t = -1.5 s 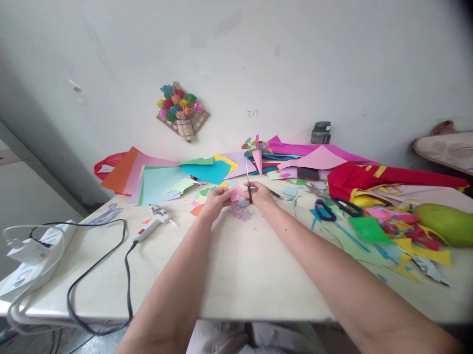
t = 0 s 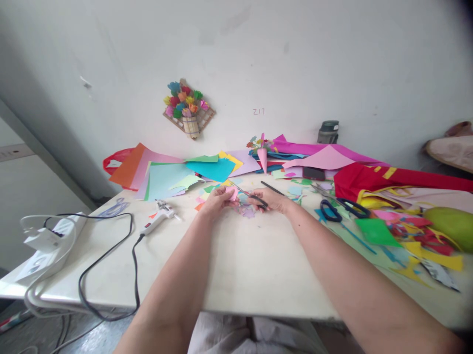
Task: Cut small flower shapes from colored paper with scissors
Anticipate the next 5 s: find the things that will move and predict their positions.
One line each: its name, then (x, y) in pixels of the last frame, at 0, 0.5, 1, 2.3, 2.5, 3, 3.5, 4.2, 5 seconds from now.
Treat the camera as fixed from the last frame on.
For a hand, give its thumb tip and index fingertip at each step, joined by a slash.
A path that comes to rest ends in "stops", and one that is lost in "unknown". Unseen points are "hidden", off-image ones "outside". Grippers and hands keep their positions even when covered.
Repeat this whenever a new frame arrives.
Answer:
left hand: (237, 191)/(233, 194) (237, 192)/(233, 195) (237, 193)/(233, 196) (233, 193)/(231, 195) (233, 193)/(229, 195) (235, 195)/(224, 201) (236, 196)/(226, 203) stops

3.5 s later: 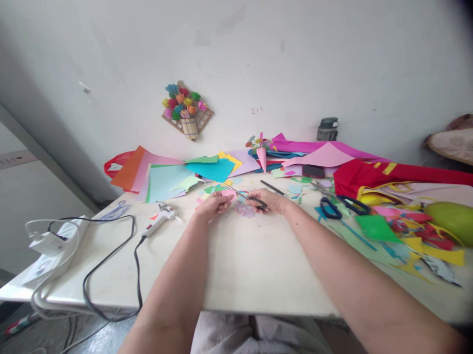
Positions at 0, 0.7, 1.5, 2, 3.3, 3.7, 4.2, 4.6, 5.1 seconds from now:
left hand: (236, 196)/(226, 203) (235, 195)/(228, 203) (234, 195)/(227, 202) (233, 193)/(226, 201) (234, 199)/(223, 202) (234, 200)/(229, 205) (233, 205)/(233, 208) (234, 200)/(233, 201) (232, 195)/(230, 194)

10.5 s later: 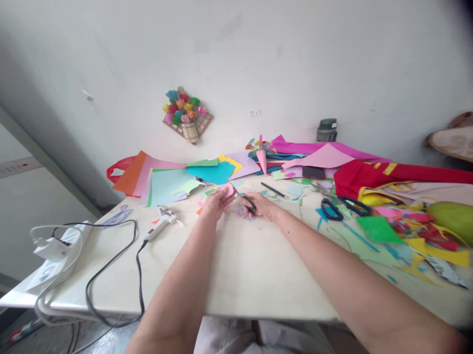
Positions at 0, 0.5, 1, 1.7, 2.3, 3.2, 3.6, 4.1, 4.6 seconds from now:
left hand: (227, 188)/(227, 188) (229, 186)/(227, 188) (229, 186)/(227, 187) (230, 185)/(227, 188) (233, 190)/(229, 195) (233, 195)/(231, 196) (233, 194)/(232, 195) (233, 193)/(229, 196) (235, 195)/(231, 198)

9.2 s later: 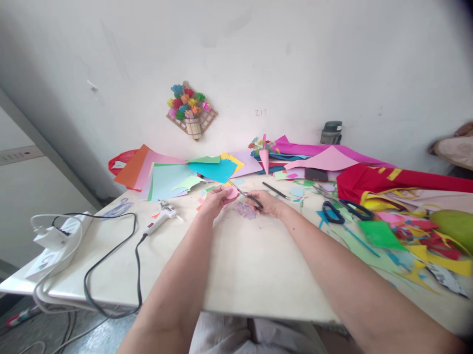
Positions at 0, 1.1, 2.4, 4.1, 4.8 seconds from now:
small black-handled scissors: (247, 196) (248, 196) (248, 200) (260, 186) (259, 187)
pink paper piece: (232, 193) (230, 193) (222, 196) (224, 203) (224, 203)
left hand: (234, 189)/(228, 193) (233, 191)/(232, 191) (227, 191)/(225, 191) (219, 190)/(217, 192) (222, 197)/(217, 199)
right hand: (240, 201)/(249, 204) (240, 201)/(248, 205) (242, 200)/(245, 208) (248, 191)/(256, 188) (246, 192)/(255, 190)

